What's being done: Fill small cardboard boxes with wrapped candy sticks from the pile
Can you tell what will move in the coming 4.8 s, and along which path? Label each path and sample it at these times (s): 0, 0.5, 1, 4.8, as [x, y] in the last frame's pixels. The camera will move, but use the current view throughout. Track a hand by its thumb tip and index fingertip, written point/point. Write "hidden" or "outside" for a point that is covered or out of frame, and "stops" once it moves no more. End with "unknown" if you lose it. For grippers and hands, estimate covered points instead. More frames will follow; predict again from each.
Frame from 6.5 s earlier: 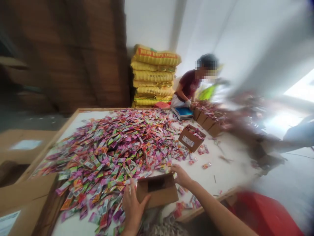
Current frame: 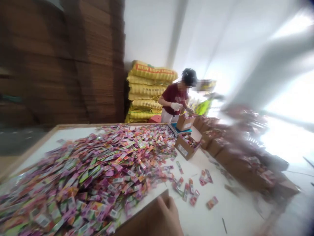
small cardboard box with white label: [145, 220] [180, 216] [167, 232] [138, 194]
right hand: [160, 200]/[160, 201] [181, 211]/[174, 192] [172, 224]/[167, 208] [159, 192]/[158, 190]

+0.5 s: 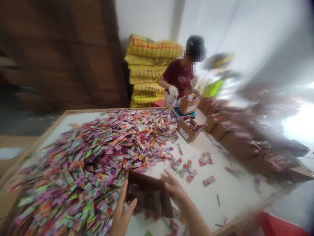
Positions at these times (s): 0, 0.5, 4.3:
small cardboard box with white label: [149, 195] [140, 205] [122, 171]
left hand: [134, 198]/[127, 182] [133, 204]/[126, 196] [134, 183]/[132, 184]
right hand: [166, 187]/[164, 170] [160, 195]/[157, 183] [151, 169]/[151, 167]

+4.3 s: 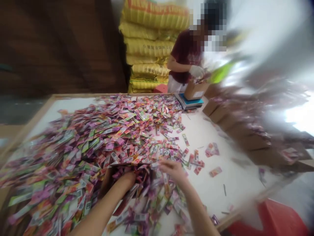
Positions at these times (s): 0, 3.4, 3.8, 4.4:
small cardboard box with white label: [129, 180] hidden [196, 130] [196, 130]
left hand: [140, 180]/[138, 181] outside outside outside
right hand: [161, 167]/[160, 164] [31, 214]/[59, 185] [113, 197]/[123, 173] [129, 229]/[115, 235]

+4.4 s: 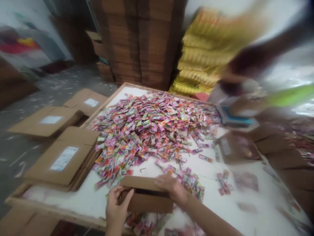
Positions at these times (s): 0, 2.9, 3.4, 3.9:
handful of wrapped candy sticks: hidden [171, 160] [160, 157] [151, 152]
right hand: [163, 188]/[154, 185] [177, 155]/[181, 158] [155, 154]/[156, 156] [158, 162]/[157, 144]

